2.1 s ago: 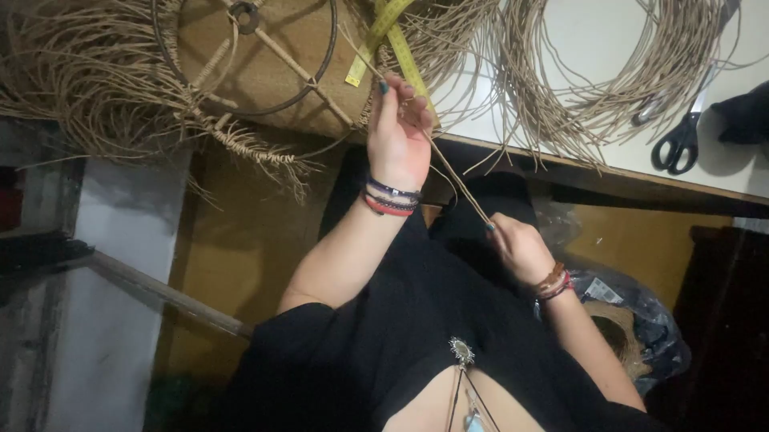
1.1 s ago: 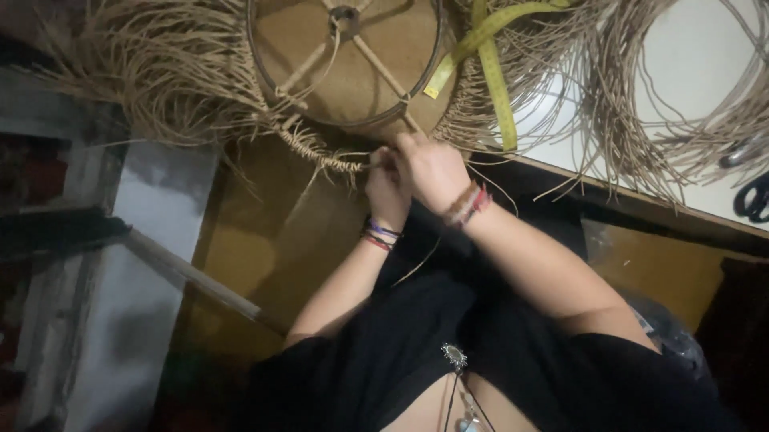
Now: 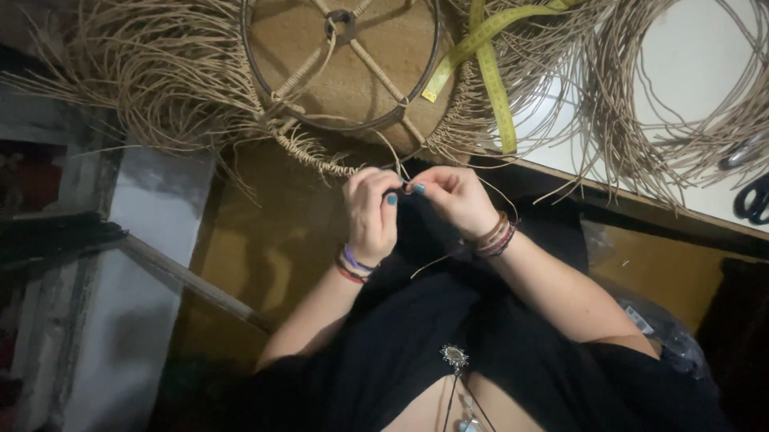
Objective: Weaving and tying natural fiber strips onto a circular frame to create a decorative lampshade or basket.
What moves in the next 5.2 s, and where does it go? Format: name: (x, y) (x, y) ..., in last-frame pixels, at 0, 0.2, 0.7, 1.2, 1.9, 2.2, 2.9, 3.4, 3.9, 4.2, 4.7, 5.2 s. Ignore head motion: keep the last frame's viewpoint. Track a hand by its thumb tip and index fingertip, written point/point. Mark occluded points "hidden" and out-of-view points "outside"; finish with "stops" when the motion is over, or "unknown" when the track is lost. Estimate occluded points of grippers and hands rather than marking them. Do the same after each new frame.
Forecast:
tan fiber strand: (400, 170) (392, 172) (386, 172) (387, 170) (388, 183) (407, 224) (396, 203) (355, 180) (367, 177) hidden hidden hidden
left hand: (392, 195)/(402, 184) (387, 207)/(398, 187) (372, 197)/(395, 188) (296, 125)/(312, 154) (379, 215)/(379, 248) (382, 167)/(396, 153) (396, 169)/(399, 166) (351, 187)/(350, 187) (402, 210)/(396, 212) (519, 211)/(522, 209) (601, 185)/(604, 187) (611, 148)/(618, 159)
right hand: (416, 181)/(410, 183) (408, 187)/(403, 191) (402, 182)/(397, 187) (410, 183)/(422, 194) (400, 199)/(396, 209) (401, 216)/(410, 222) (389, 159)/(391, 156) (370, 167)/(374, 164) (384, 172)/(374, 158) (611, 143)/(598, 129) (630, 51)/(614, 52) (719, 7)/(707, 8)

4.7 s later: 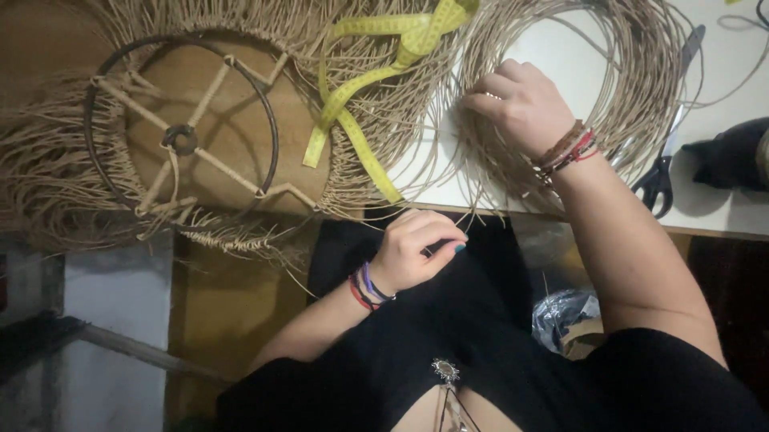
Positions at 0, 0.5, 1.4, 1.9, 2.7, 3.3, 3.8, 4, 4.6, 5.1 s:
tan fiber strand: hidden (497, 80) (469, 301) (452, 252) (440, 242) (426, 257) (354, 262) (277, 226) (309, 248) (300, 247)
left hand: (460, 239)/(463, 241) (455, 208)/(470, 212) (298, 113)/(320, 120) (446, 235)/(454, 228) (333, 181)/(337, 173) (334, 176)/(344, 176) (317, 251)/(286, 223) (312, 250)/(279, 226) (330, 288)/(329, 291) (284, 232)/(267, 225)
right hand: (478, 98)/(465, 100) (514, 68)/(502, 73) (535, 262)/(523, 273) (460, 266)/(444, 272) (497, 270)/(485, 278) (470, 291)/(473, 297) (409, 264)/(392, 257) (303, 231)/(291, 224) (327, 268)/(308, 264) (318, 251)/(316, 246)

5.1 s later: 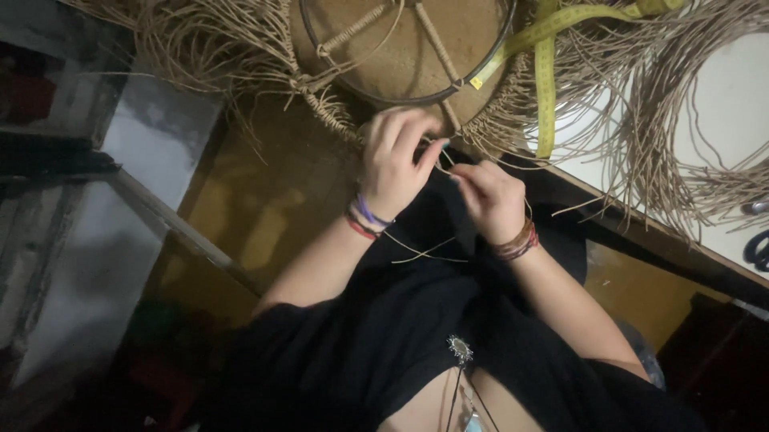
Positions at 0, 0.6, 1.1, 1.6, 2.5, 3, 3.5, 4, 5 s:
tan fiber strand: (446, 163) (425, 165) (422, 151) (419, 165) (422, 169) (392, 155) hidden hidden hidden
left hand: (450, 138)/(438, 123) (409, 173)/(429, 175) (328, 85)/(340, 116) (409, 197)/(396, 233) (420, 165)/(438, 153) (385, 164)/(393, 169) (406, 194)/(403, 177) (575, 218)/(595, 216) (647, 148)/(673, 149)
right hand: (451, 175)/(450, 170) (435, 173)/(427, 173) (445, 177)/(450, 183) (427, 189)/(412, 195) (426, 142)/(438, 135) (399, 146)/(419, 143) (434, 177)/(436, 147) (674, 111)/(672, 105) (714, 225)/(668, 230)

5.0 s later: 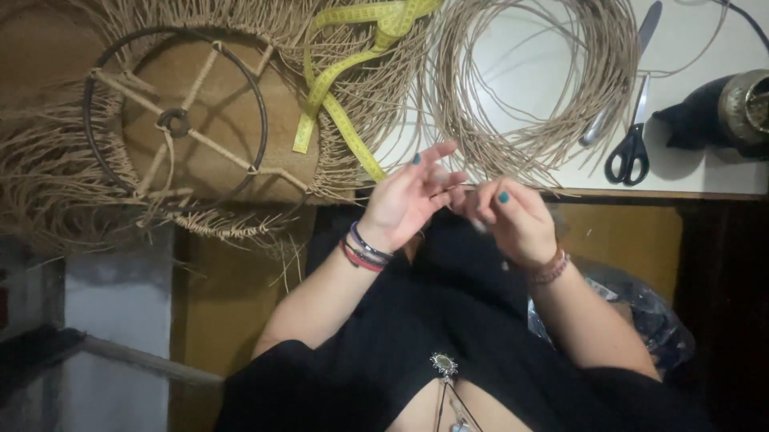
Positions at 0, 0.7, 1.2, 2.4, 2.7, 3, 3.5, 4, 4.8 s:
tan fiber strand: (464, 186) (452, 262) (442, 234) (424, 235) (342, 261) (261, 209) (307, 222) (306, 218) (285, 231)
left hand: (423, 154)/(453, 142) (381, 173)/(391, 163) (440, 226)/(456, 223) (320, 208)/(336, 223) (314, 241)/(301, 208) (320, 223)/(272, 202) (326, 268)/(328, 269) (301, 204)/(286, 184) (283, 254)/(286, 241)
right hand: (500, 191)/(478, 208) (490, 250)/(477, 260) (456, 255)/(442, 270) (470, 257)/(466, 256) (377, 238)/(364, 233) (280, 203)/(285, 204) (325, 247)/(310, 245) (313, 224)/(302, 219) (304, 230)/(302, 233)

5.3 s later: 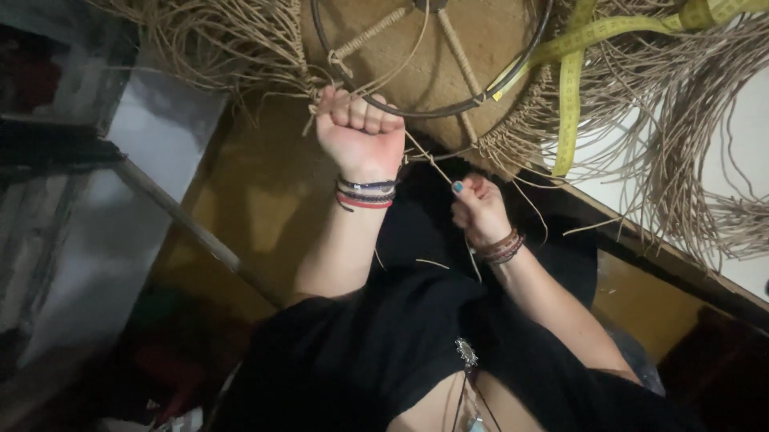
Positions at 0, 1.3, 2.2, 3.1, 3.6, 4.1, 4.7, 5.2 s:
tan fiber strand: hidden hidden hidden outside (600, 286) (568, 299) (572, 279) (568, 243)
left hand: (330, 88)/(342, 127) (422, 168)/(429, 148) (429, 204)/(435, 195) (653, 212)/(669, 215) (574, 156)/(572, 177) (572, 190)/(596, 185) (585, 205)/(613, 203) (546, 120)/(560, 119)
right hand: (455, 182)/(463, 192) (438, 155)/(447, 144) (457, 188)/(457, 164) outside (677, 280)/(646, 282) (611, 317)/(590, 308) (592, 322)/(569, 330) (583, 305)/(560, 299)

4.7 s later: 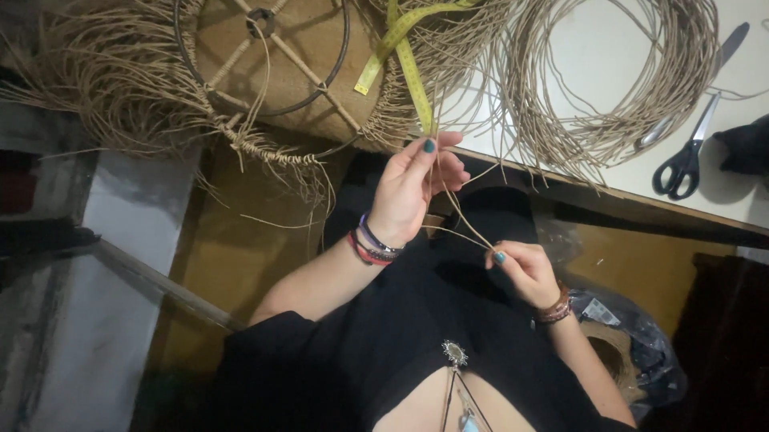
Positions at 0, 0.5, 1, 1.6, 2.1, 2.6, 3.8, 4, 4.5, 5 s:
tan fiber strand: (459, 214) (456, 189) (462, 192) (324, 160) (310, 155) (349, 167) (334, 164) (334, 156) (336, 156) (329, 172)
left hand: (430, 143)/(456, 137) (388, 91)/(396, 87) (383, 95)/(390, 98) (355, 186)/(345, 161) (357, 169)/(338, 143) (348, 192)/(351, 194) (263, 133)/(280, 164) (236, 122)/(251, 149) (231, 132)/(253, 159) (295, 193)/(309, 223)
right hand: (498, 250)/(486, 266) (500, 245)/(484, 249) (503, 241)/(499, 247) (346, 158)/(336, 152) (343, 144)/(348, 143) (367, 197)/(361, 184) (355, 170)/(362, 178) (362, 173)/(371, 181) (366, 168)/(370, 175) (358, 200)/(352, 197)

